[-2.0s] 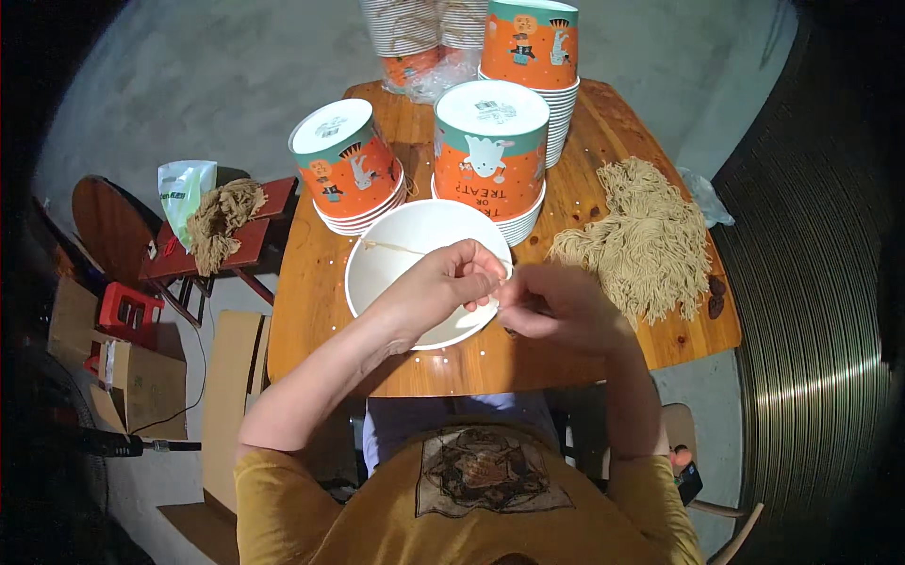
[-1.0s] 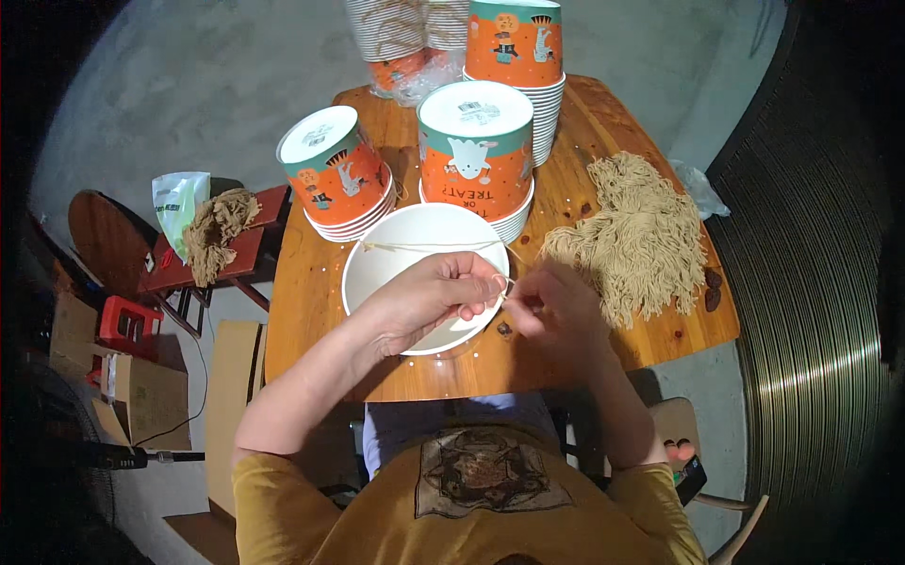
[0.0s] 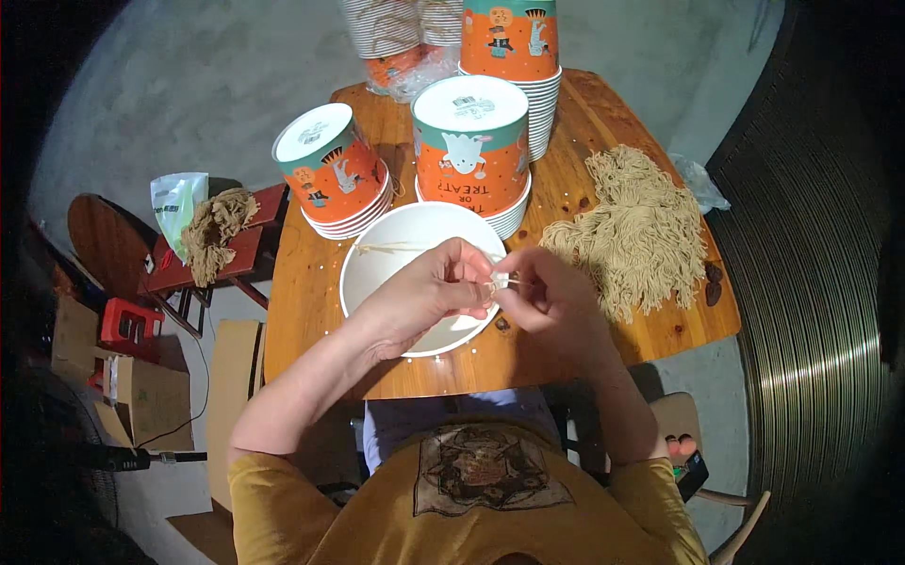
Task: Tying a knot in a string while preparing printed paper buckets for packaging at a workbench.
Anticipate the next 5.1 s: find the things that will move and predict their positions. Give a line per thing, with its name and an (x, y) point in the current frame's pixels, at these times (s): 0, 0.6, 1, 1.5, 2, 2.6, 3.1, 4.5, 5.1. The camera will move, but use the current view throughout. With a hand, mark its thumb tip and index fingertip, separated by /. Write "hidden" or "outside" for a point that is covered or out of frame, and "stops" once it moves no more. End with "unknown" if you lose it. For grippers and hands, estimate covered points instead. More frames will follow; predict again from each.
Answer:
left hand: (487, 295)/(483, 275) (489, 290)/(481, 281) (483, 290)/(470, 281) (478, 292)/(471, 285) (488, 286)/(480, 270) (490, 289)/(484, 264) (494, 289)/(484, 256) stops

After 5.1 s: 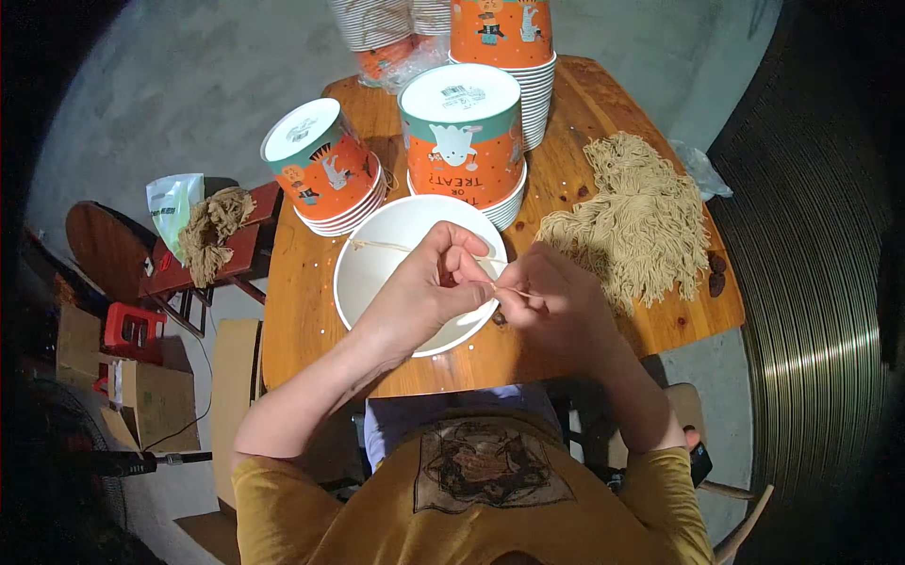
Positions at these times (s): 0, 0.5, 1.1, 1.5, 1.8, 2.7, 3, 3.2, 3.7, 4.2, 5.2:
paper bucket with white interior: (420, 275) (421, 275) (420, 274) (420, 280) (422, 281) (427, 281) (428, 281) (427, 282) (428, 281) (436, 275) (438, 279)
tan twine string: (479, 258) (478, 259) (482, 260) (478, 267) (481, 259) (485, 247) (486, 247) (486, 246) (491, 247) (498, 246) (510, 263)
left hand: (489, 295)/(483, 253) (485, 288)/(480, 251) (480, 283)/(475, 260) (496, 292)/(485, 292) (498, 297)/(489, 293) (491, 298)/(486, 292) (492, 295)/(487, 290) (490, 293)/(485, 287) (488, 268)/(487, 257) (482, 258)/(484, 245) (522, 279)/(523, 278)
right hand: (507, 290)/(513, 281) (508, 285)/(511, 278) (511, 286)/(520, 281) (511, 289)/(523, 280) (515, 282)/(523, 272) (527, 282)/(526, 271) (534, 277)/(535, 264) (529, 283)/(526, 266) (525, 295)/(529, 286) (536, 288)/(531, 277) (501, 235)/(494, 234)

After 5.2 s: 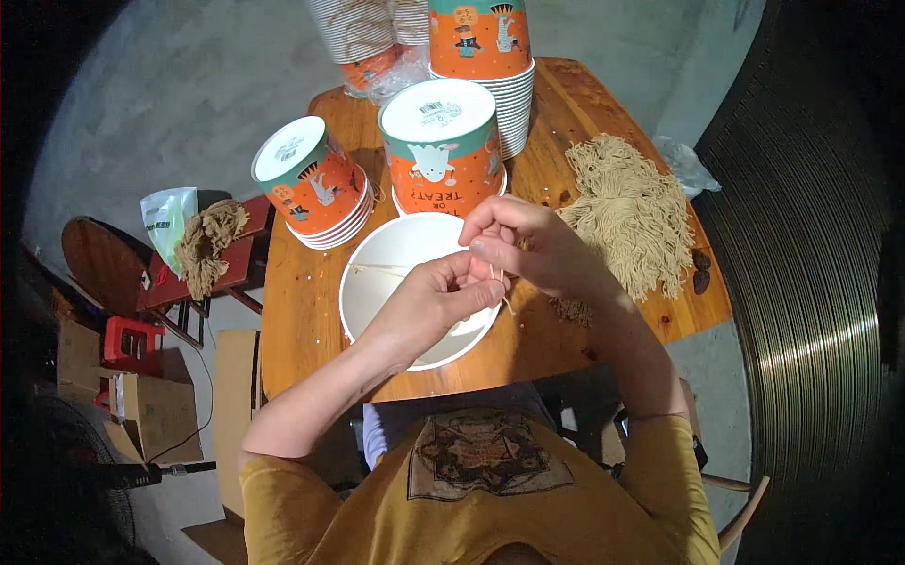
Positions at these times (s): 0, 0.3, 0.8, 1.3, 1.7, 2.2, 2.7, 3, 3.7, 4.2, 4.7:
paper bucket with white interior: (421, 291) (429, 289) (427, 283) (426, 282) (426, 277) stops
tan twine string: (488, 273) (489, 268) (490, 257) (475, 248) (489, 236) (485, 256) (494, 258) (492, 267) (489, 275) (486, 273) (470, 274)
left hand: (500, 288)/(502, 286) (493, 283)/(497, 284) (494, 286)/(502, 278) (502, 279)/(507, 284) (498, 273)/(511, 277) (502, 273)/(509, 274) (504, 280)/(509, 266) (496, 280)/(499, 269) (497, 277)/(495, 262) (492, 276)/(490, 252) (494, 281)/(487, 252)
right hand: (478, 248)/(472, 246) (518, 226)/(504, 224) (493, 220)/(482, 215) (461, 225)/(458, 219) (532, 261)/(531, 254) (518, 291)/(532, 288) (491, 315)/(512, 299) (489, 314)/(508, 296) (523, 275)/(512, 253) (516, 281)/(512, 263) (504, 287)/(510, 273)

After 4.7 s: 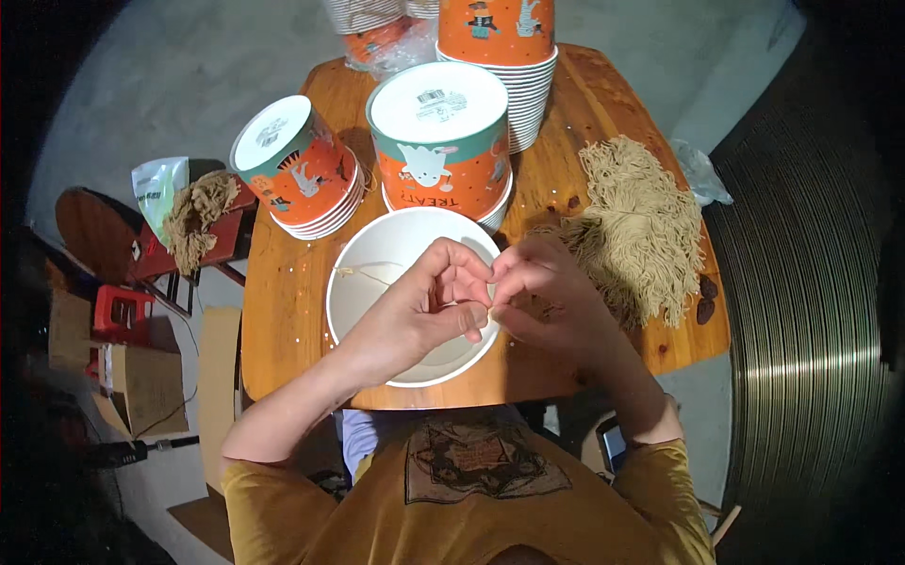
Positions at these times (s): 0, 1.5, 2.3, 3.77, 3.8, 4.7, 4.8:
paper bucket with white interior: (414, 297) (401, 315) (402, 307) stops
tan twine string: (460, 298) (458, 319) (453, 313) (462, 313) stops
left hand: (486, 310)/(481, 276) (470, 334)/(473, 295) (466, 325)/(471, 288) (458, 328)/(458, 316) stops
right hand: (496, 315)/(505, 301) (489, 327)/(497, 318) (484, 324)/(492, 315) (487, 316)/(489, 317) (486, 316)/(489, 315) (482, 319)/(493, 317) (483, 319)/(496, 317)

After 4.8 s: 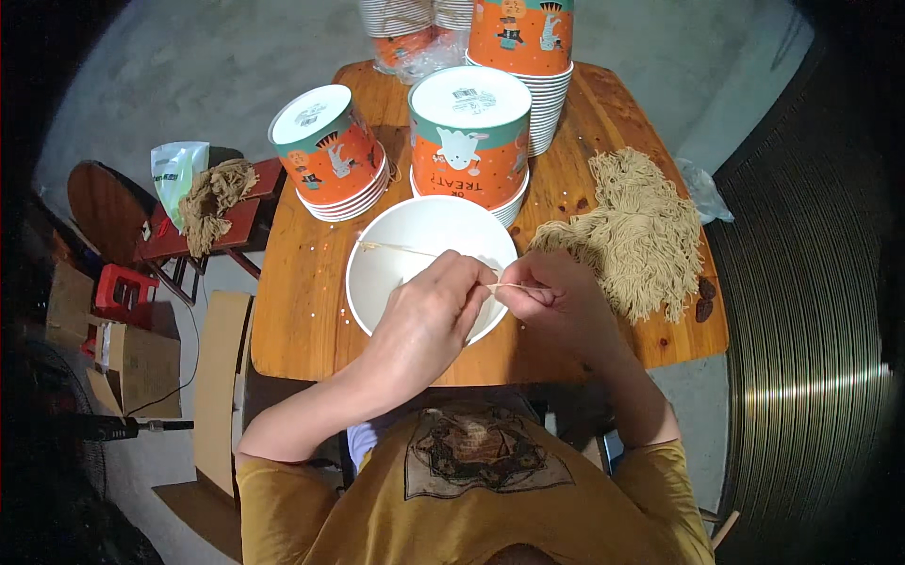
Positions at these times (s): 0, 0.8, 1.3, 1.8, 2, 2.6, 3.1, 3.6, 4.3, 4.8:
tan twine string: (482, 277) (484, 279) (483, 280) (487, 276) (488, 275) (490, 274) (492, 277) (503, 278) stops
left hand: (485, 295)/(481, 283) (483, 289)/(477, 286) (485, 286)/(476, 280) (491, 282)/(480, 269) (491, 279)/(481, 267) (494, 291)/(491, 272) (492, 289)/(493, 284) (507, 286)/(504, 289) stops
right hand: (503, 291)/(515, 291) (502, 295)/(517, 297) (502, 300)/(514, 297) (511, 288)/(514, 285) (509, 283)/(518, 275) (515, 272)/(519, 267) (517, 278)/(519, 272) (522, 277)/(525, 275) (522, 273)/(523, 267) (519, 292)/(519, 266)

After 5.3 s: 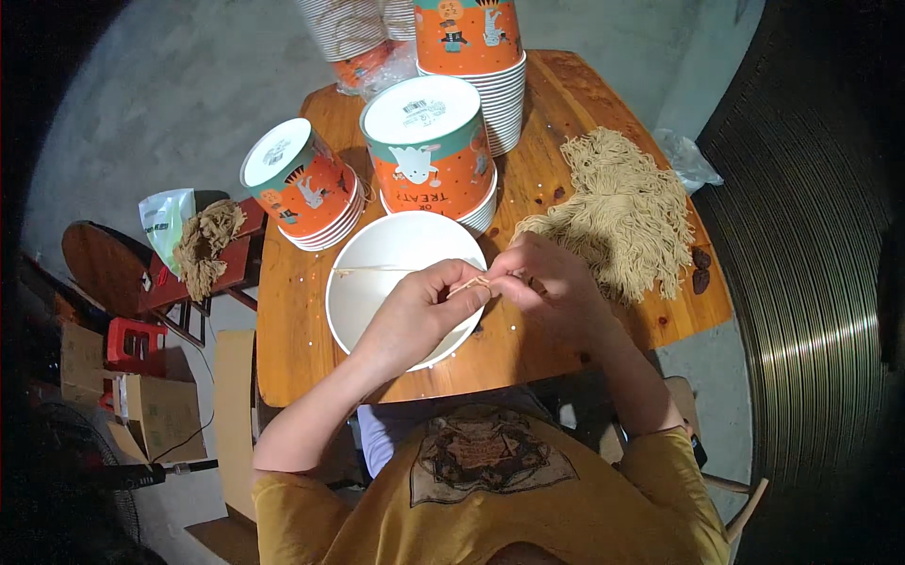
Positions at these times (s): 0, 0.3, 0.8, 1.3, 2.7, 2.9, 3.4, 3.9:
paper bucket with white interior: (406, 291) (406, 291) (402, 294) (403, 292) (405, 290) (398, 289) (401, 292) (361, 301)
tan twine string: (472, 281) (476, 282) (471, 277) (473, 275) (459, 269) (453, 269) (438, 256) (391, 266)
left hand: (487, 290)/(485, 298) (490, 291)/(485, 302) (489, 299)/(493, 302) (488, 292)/(493, 302) (457, 289)/(447, 294) (448, 290)/(438, 291) (468, 342)/(450, 307) (427, 309)/(429, 305)
right hand: (500, 281)/(502, 275) (506, 271)/(503, 277) (505, 270)/(505, 271) (502, 272)/(500, 275) (490, 293)/(496, 287) (493, 295)/(495, 288) (477, 265)/(464, 250) (436, 272)/(424, 253)

